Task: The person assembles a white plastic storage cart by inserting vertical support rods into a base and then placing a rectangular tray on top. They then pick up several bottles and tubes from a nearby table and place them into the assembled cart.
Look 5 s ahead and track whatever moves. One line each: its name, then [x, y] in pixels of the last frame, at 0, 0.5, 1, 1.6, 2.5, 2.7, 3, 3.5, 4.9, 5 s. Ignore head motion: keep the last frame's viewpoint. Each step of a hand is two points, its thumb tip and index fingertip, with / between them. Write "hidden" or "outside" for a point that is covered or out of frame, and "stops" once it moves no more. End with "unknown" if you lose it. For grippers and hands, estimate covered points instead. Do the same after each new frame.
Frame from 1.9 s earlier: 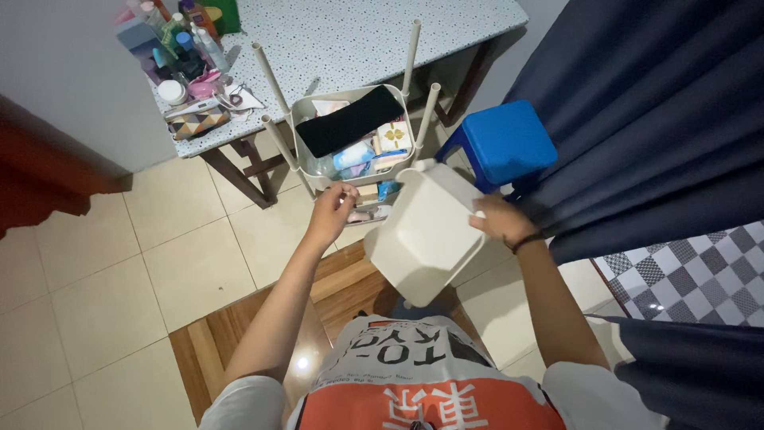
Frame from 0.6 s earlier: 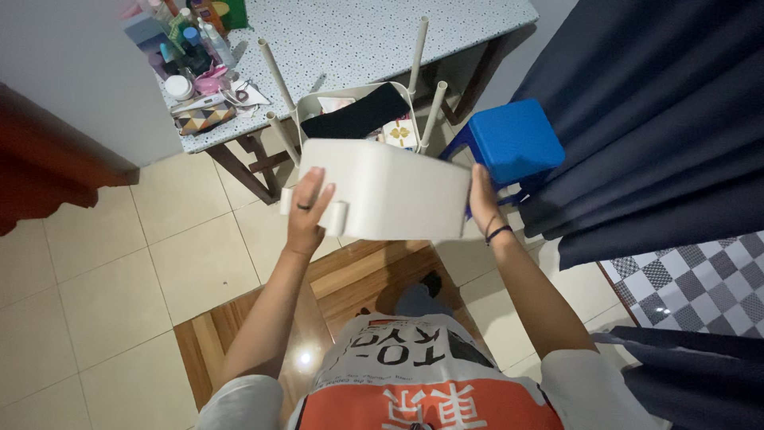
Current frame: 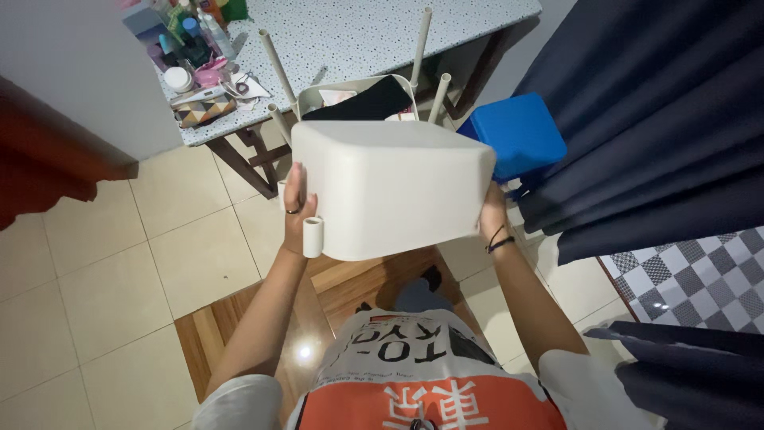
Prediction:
white rectangular plastic tray: [388, 189] [396, 174] [387, 155] [385, 192] [371, 136] [358, 87] [350, 46] [353, 33] [355, 67] [356, 65]
left hand: [315, 197]/[301, 168] [291, 197]/[281, 167] [291, 180]/[291, 168] [301, 187]/[297, 183] [273, 167]/[274, 176] [250, 129]/[252, 144] [248, 97]/[250, 109] [249, 78]/[254, 76] [266, 103]/[267, 90] [266, 96]/[265, 80]
right hand: [484, 179]/[469, 184] [505, 190]/[493, 194] [517, 181]/[484, 188] [463, 209]/[466, 175] [474, 148]/[471, 119] [482, 111]/[475, 81] [478, 76]/[468, 57] [472, 54]/[459, 48] [454, 94]/[446, 83] [455, 94]/[447, 83]

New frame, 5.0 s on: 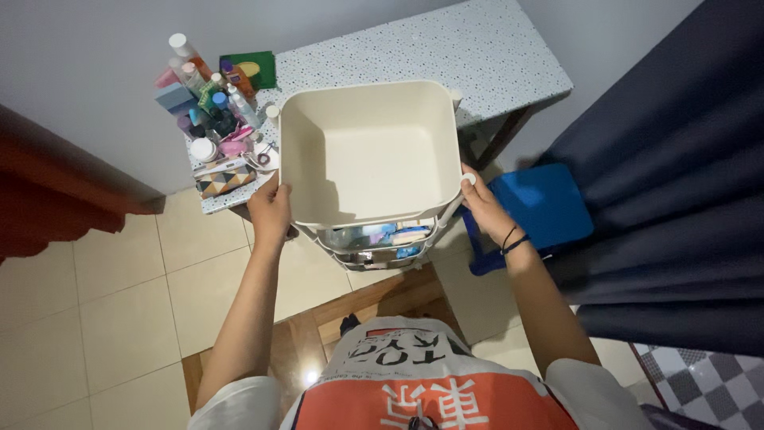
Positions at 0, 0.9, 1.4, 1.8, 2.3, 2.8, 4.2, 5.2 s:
right hand: [465, 180]/[458, 165] [463, 180]/[456, 165] [465, 179]/[456, 165] [473, 175]/[457, 164] [474, 177]/[457, 168] [477, 173]/[457, 164] [478, 179]/[453, 177] [491, 171]/[471, 166]

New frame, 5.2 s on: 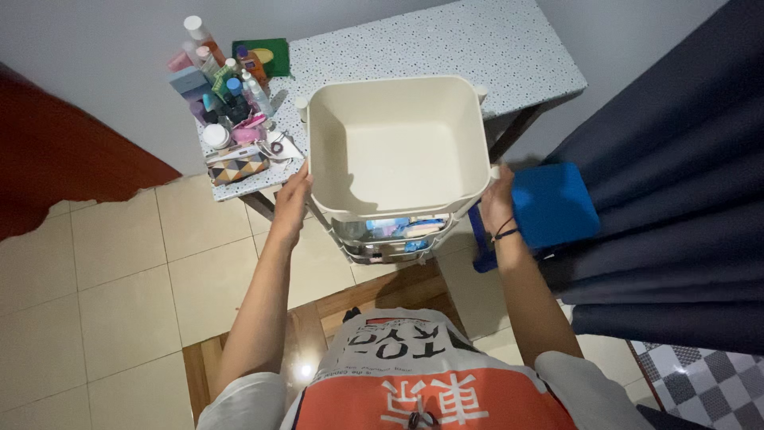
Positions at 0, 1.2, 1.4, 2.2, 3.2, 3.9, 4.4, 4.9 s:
white rectangular plastic tray: [398, 146] [428, 143] [433, 145] [434, 146] [431, 144] stops
left hand: [308, 180]/[308, 164] [342, 171]/[344, 155] [328, 180]/[342, 167] [343, 206]/[351, 195] [329, 192]/[342, 192] [332, 180]/[343, 185] [336, 182]/[343, 182] [318, 168]/[340, 176]
right hand: [504, 168]/[483, 162] [360, 209]/[368, 191] [354, 205]/[364, 202] [355, 207]/[364, 204] [368, 204]/[374, 192] [535, 165]/[514, 165] [538, 165]/[505, 157] [526, 134]/[535, 123]

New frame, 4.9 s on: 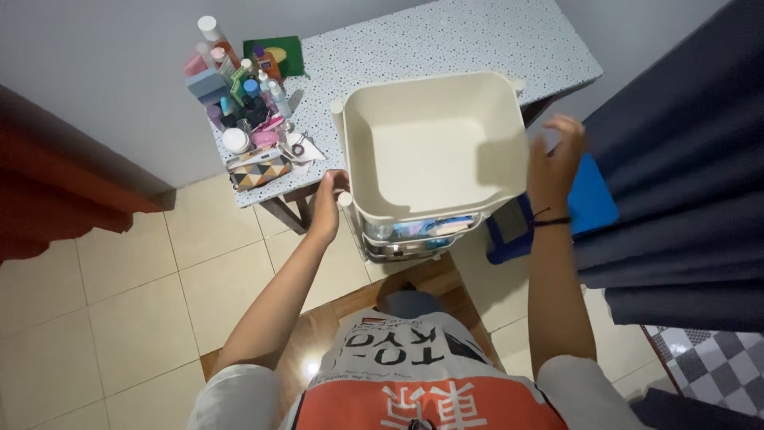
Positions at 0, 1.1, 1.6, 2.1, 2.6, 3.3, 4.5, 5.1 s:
white rectangular plastic tray: [434, 146] [462, 168] [460, 158] [458, 160] [456, 159] [459, 159] [447, 160] [449, 154]
left hand: [326, 174]/[348, 181] [354, 160]/[358, 146] [360, 150]/[367, 140] [357, 153]/[366, 144] [358, 151]/[367, 140] [357, 151]/[364, 142] [357, 131]/[365, 134] [356, 126]/[353, 116]
right hand: [540, 136]/[550, 125] [374, 157]/[378, 126] [359, 133]/[362, 120] [361, 136]/[369, 124] [357, 132]/[368, 124] [360, 135]/[368, 125] [357, 141]/[366, 120] [419, 164]/[423, 145]

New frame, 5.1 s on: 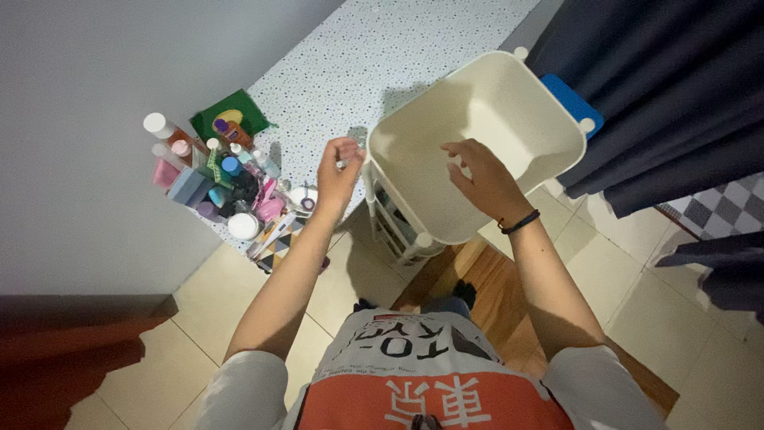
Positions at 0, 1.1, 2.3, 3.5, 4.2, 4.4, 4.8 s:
white rectangular plastic tray: [475, 146] [455, 167] [445, 163] [460, 194] [443, 178] [440, 176] [430, 178]
left hand: [361, 156]/[353, 147] [355, 219]/[352, 212] [457, 231]/[455, 222] [516, 168]/[497, 155] [496, 106]/[478, 83] [490, 103]/[477, 78] [481, 102]/[460, 91]
right hand: [450, 168]/[445, 148] [543, 130]/[532, 127] [515, 125]/[505, 121] [496, 153]/[487, 159] [476, 118]/[465, 107] [473, 114]/[461, 103] [464, 115]/[452, 112]

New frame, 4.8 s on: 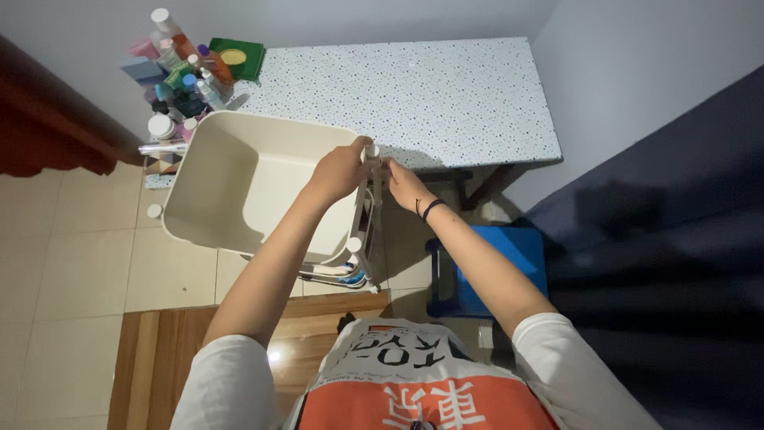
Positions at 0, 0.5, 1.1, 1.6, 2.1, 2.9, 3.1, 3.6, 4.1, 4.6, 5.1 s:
white rectangular plastic tray: [265, 186] [266, 187] [267, 187] [267, 189] [270, 183] [270, 192] [271, 191] [279, 196] [281, 210] [266, 212] [276, 201]
left hand: [375, 162]/[367, 142] [367, 159]/[365, 146] [373, 160]/[367, 152] [376, 159]/[371, 148] [362, 228]/[353, 212] [367, 243]/[358, 220] [368, 241]/[357, 219] [375, 247]/[361, 225] [357, 235]/[357, 228] [333, 249]/[337, 242] [278, 263]/[280, 253]
right hand: [386, 172]/[380, 162] [384, 176]/[376, 166] [380, 176]/[374, 166] [385, 155]/[373, 160] [382, 145]/[365, 150] [387, 154]/[376, 152] [388, 153]/[374, 152] [401, 162]/[396, 166] [413, 216]/[401, 226] [370, 248]/[365, 252] [381, 228]/[365, 224]

